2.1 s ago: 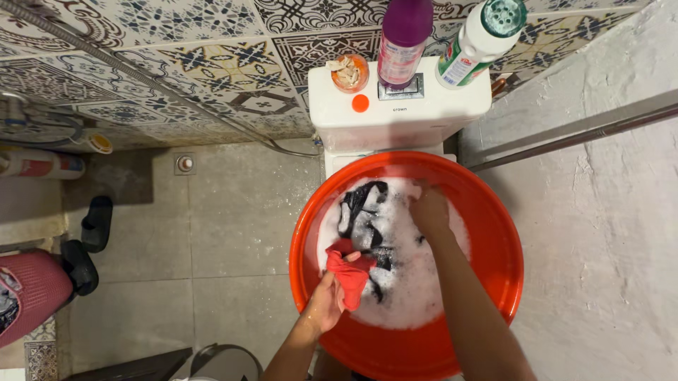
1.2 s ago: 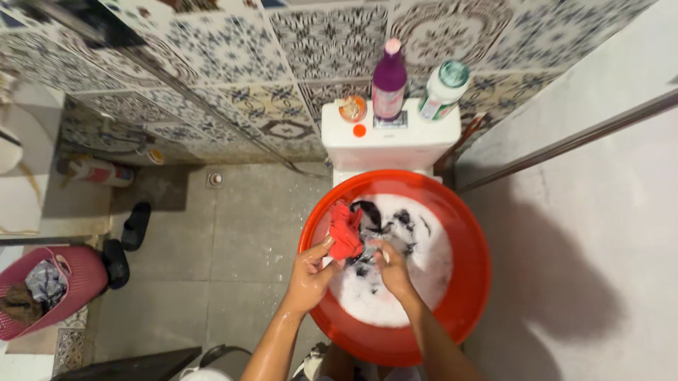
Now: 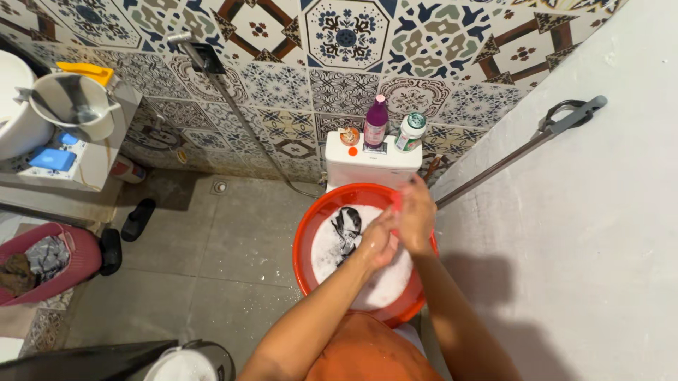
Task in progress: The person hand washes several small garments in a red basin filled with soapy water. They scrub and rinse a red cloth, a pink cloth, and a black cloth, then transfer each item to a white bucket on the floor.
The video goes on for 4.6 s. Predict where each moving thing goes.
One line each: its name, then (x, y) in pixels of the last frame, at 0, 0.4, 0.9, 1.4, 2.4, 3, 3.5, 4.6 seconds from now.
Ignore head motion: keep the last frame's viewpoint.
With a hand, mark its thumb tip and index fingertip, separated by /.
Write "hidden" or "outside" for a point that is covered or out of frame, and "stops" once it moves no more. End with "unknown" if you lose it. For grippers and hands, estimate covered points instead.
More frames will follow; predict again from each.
red cloth: (396, 203) (387, 193) (378, 202) (377, 226) (352, 238) (374, 228) (372, 248) (367, 271)
white soap bar: hidden hidden (387, 223) (377, 228) (361, 237) hidden hidden (381, 213)
left hand: (391, 213)/(398, 200) (378, 202)/(389, 196) (365, 188)/(370, 180) (371, 226)/(378, 214) (347, 229)/(360, 228) (367, 230)/(375, 223) (363, 243)/(365, 228) (369, 255)/(373, 257)
right hand: (401, 194)/(396, 191) (396, 195)/(397, 181) (394, 203)/(381, 195) (380, 205)/(376, 199) (359, 243)/(352, 231) (371, 231)/(369, 221) (391, 212)/(390, 216) (369, 256)/(368, 259)

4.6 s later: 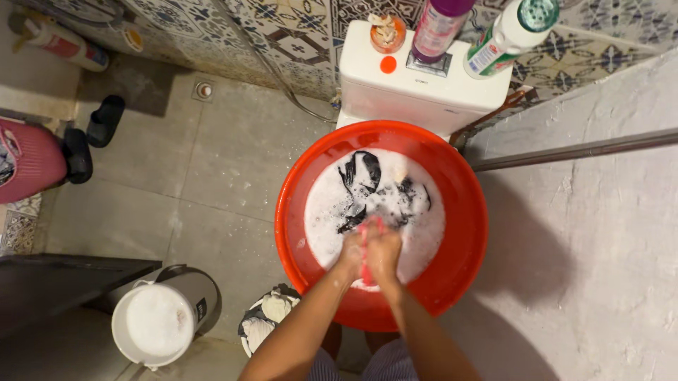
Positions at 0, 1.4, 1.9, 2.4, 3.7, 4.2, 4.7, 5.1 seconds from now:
red cloth: (367, 249) (348, 258) (361, 252) (370, 247) (361, 267) (368, 267) (364, 260) (350, 243)
light pink cloth: hidden (362, 189) (395, 186) stops
left hand: (372, 230)/(378, 231) (350, 265)/(345, 269) (360, 275)/(361, 261) (337, 259)/(339, 248) (333, 257)/(336, 254) (366, 250)/(374, 250) (348, 255)/(353, 252) (357, 250)/(361, 249)
right hand: (372, 229)/(371, 231) (360, 182)/(356, 184) (384, 257)/(376, 254) (399, 247)/(411, 244) (397, 255)/(403, 255) (375, 235)/(377, 236) (387, 243)/(394, 239) (365, 243)/(363, 240)

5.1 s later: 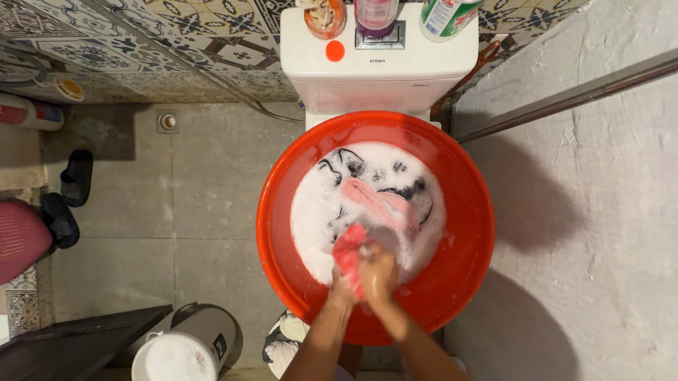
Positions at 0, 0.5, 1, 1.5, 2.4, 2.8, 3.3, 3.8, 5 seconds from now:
red cloth: (351, 254) (378, 242) (355, 257) (372, 261) (382, 259) (366, 265) (344, 264) (307, 243) (202, 304)
left hand: (361, 259)/(364, 257) (348, 256)/(355, 259) (358, 254)/(370, 254) (357, 251)/(366, 253) (368, 259)/(368, 257) (367, 253)/(374, 250) (305, 231)/(349, 235) (302, 257)/(317, 237) (75, 317)/(194, 171)
right hand: (364, 252)/(362, 249) (386, 238)/(390, 244) (365, 234)/(362, 253) (379, 240)/(379, 248) (416, 238)/(419, 246) (367, 238)/(364, 254) (384, 182)/(378, 165) (399, 200)/(401, 187) (402, 205)/(366, 185)

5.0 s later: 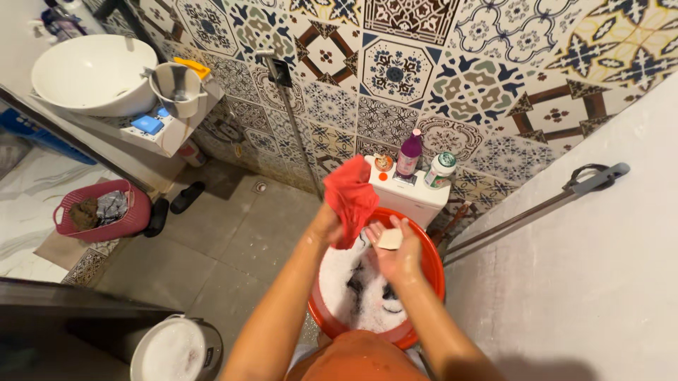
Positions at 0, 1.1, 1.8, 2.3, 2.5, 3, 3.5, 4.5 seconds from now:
red cloth: (350, 199) (360, 181) (408, 236) (385, 256) (393, 262) (406, 235) (379, 222) (358, 234)
white soap bar: (390, 239) hidden hidden (430, 273) (462, 265) (480, 238) (417, 265) (365, 261)
left hand: (337, 183)/(363, 172) (313, 151)/(352, 148) (389, 233)/(410, 242) (364, 245)/(372, 226) (364, 241)/(361, 244) (377, 210)/(385, 222) (385, 210)/(397, 212) (367, 255)/(375, 254)
right hand: (402, 219)/(390, 213) (396, 225)/(378, 218) (401, 234)/(410, 226) (410, 275)/(414, 263) (443, 265)/(450, 252) (461, 233)/(477, 222) (426, 247)/(419, 241) (365, 256)/(368, 241)

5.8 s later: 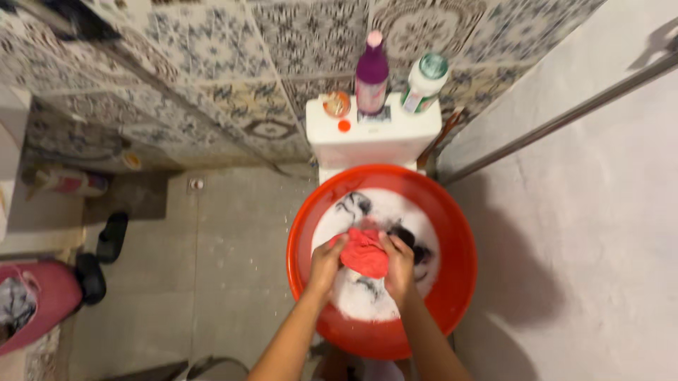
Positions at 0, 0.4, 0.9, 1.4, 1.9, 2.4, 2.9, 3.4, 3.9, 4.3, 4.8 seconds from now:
red cloth: (364, 252) (390, 245) (376, 246) (375, 222) (392, 281) (449, 308) (532, 330) (589, 210) (547, 161) (578, 205) outside
left hand: (347, 239)/(354, 244) (376, 220)/(384, 225) (336, 235)/(345, 213) (347, 202)/(359, 198) (386, 204)/(394, 214) (329, 185)/(325, 176) (399, 159)/(423, 158) (453, 69)/(475, 80) (464, 63)/(474, 88) (469, 80)/(467, 113) (508, 140)/(499, 111)
right hand: (384, 236)/(374, 238) (370, 225)/(369, 227) (419, 220)/(414, 209) (391, 210)/(391, 203) (390, 198)/(385, 197) (453, 213)/(440, 206) (429, 162)/(439, 172) (479, 58)/(459, 99) (486, 70)/(469, 81) (499, 59)/(480, 88) (517, 186)/(493, 129)

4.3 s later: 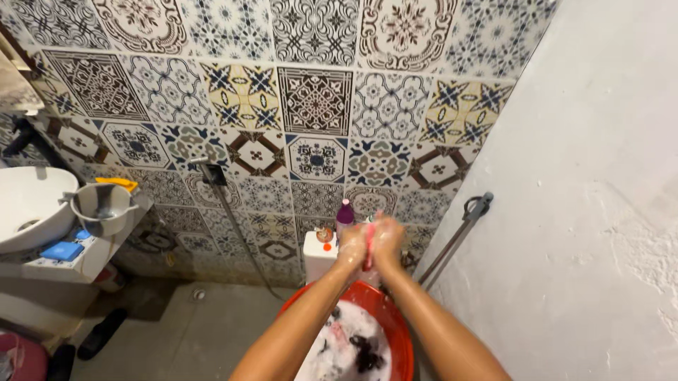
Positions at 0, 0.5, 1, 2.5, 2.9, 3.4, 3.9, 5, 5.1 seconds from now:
red cloth: (370, 243) (364, 253) (358, 249) (327, 337) outside outside stops
light pink cloth: (339, 332) (339, 332) (339, 332) (339, 332) (339, 332) (339, 332) (339, 332) (337, 315) (336, 316)
left hand: (369, 223)/(370, 236) (365, 234)/(369, 229) (343, 239)/(345, 223) (321, 335)/(330, 334) (253, 361)/(265, 372) outside outside (332, 315)/(340, 306) (337, 315)/(340, 310)
right hand: (383, 219)/(378, 229) (380, 260)/(372, 238) (387, 242)/(378, 243) (329, 313)/(325, 321) (334, 337)/(335, 340) (327, 371)/(325, 354) (328, 360)/(329, 342) (340, 308)/(344, 304) (343, 320)/(346, 313)

